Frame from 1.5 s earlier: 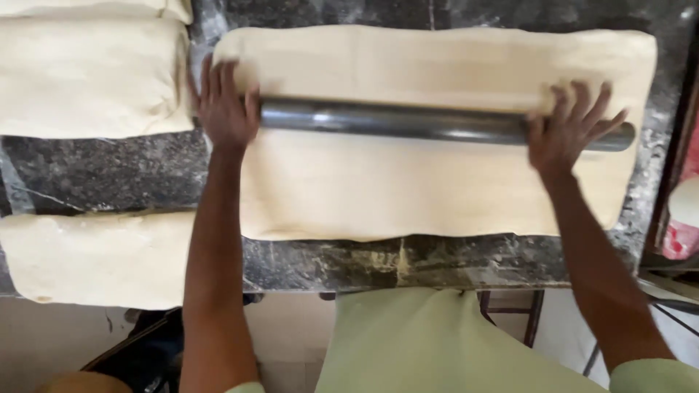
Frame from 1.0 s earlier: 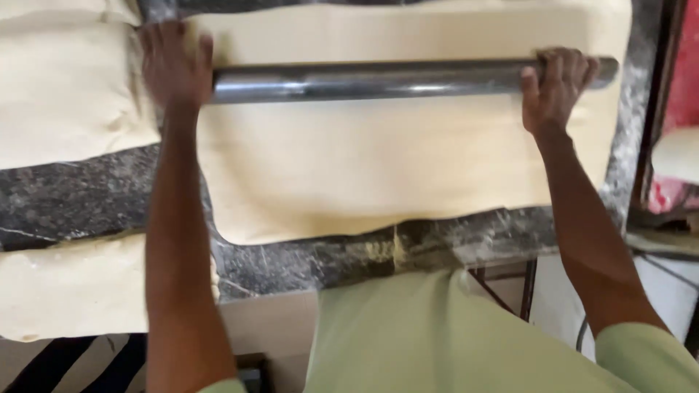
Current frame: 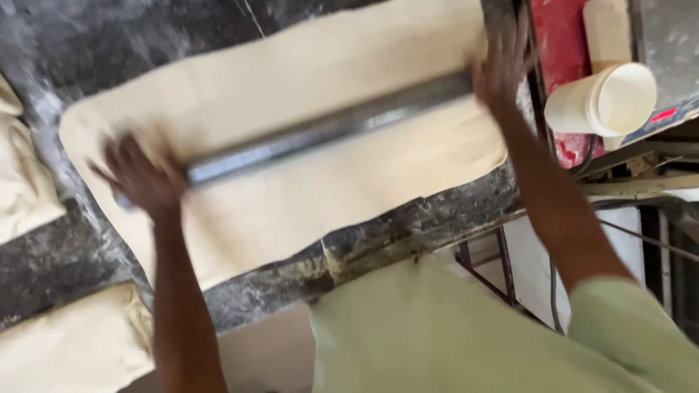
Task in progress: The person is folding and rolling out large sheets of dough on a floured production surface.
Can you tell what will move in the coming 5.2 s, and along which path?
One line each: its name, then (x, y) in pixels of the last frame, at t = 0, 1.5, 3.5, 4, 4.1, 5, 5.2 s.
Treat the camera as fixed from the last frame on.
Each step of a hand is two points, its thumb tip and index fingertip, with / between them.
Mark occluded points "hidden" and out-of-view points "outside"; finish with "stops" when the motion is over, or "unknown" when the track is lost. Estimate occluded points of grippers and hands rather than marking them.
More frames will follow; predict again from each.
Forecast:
metal rolling pin: (322, 131) hidden hidden outside stops
large rolled dough sheet: (300, 142) (313, 125) (287, 126) (266, 132) (265, 133) (244, 117) (220, 121)
left hand: (161, 153)/(134, 138) (230, 325)/(218, 319) (249, 233)/(241, 210) (171, 201)/(127, 179) (173, 200)/(131, 178) (176, 198)/(144, 175) (171, 201)/(145, 175)
right hand: (470, 60)/(493, 29) (406, 104)/(423, 64) unknown

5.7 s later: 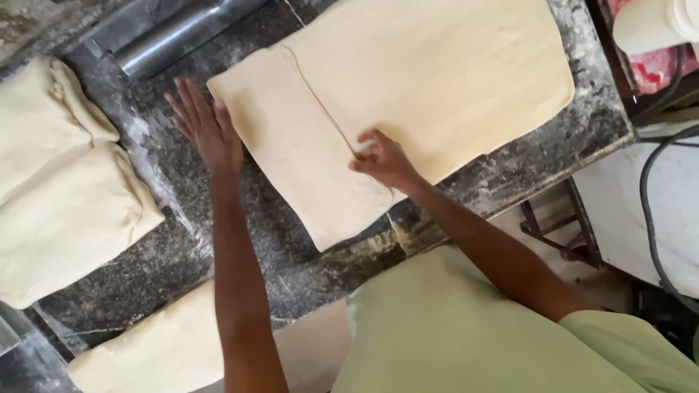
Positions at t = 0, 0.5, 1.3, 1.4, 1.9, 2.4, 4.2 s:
large rolled dough sheet: (395, 104) (379, 91) (397, 101) (397, 101) (397, 101) (397, 101) (426, 47)
left hand: (232, 107)/(199, 82) (277, 99)/(248, 79) (350, 172)/(343, 146) (349, 177)/(339, 151) (373, 187)/(354, 156) (371, 174)/(346, 143) outside
right hand: (349, 167)/(359, 143) (330, 155)/(339, 122) (393, 182)/(400, 168) (421, 196)/(429, 183) (459, 302)/(464, 298) (442, 304)/(438, 290) (542, 62)/(541, 63)

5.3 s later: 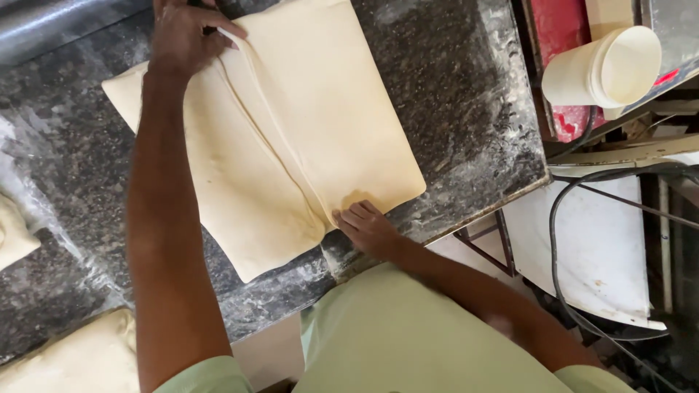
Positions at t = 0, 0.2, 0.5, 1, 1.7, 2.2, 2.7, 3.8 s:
large rolled dough sheet: (278, 140) (277, 140) (290, 135) (297, 147) (253, 154) (231, 144) (223, 122) (244, 108)
left hand: (228, 48)/(235, 35) (226, 50)/(230, 33) (272, 132)/(272, 110) (291, 216)/(264, 192) (244, 179)/(211, 155) (251, 200)/(221, 177) (236, 132)/(207, 100) (210, 29)/(204, 20)
right hand: (346, 232)/(335, 213) (350, 231)/(334, 208) (371, 195)/(347, 179) (325, 192)/(316, 167) (282, 163)/(284, 154) (294, 209)/(294, 170) (221, 87)/(210, 52) (225, 23)/(226, 16)

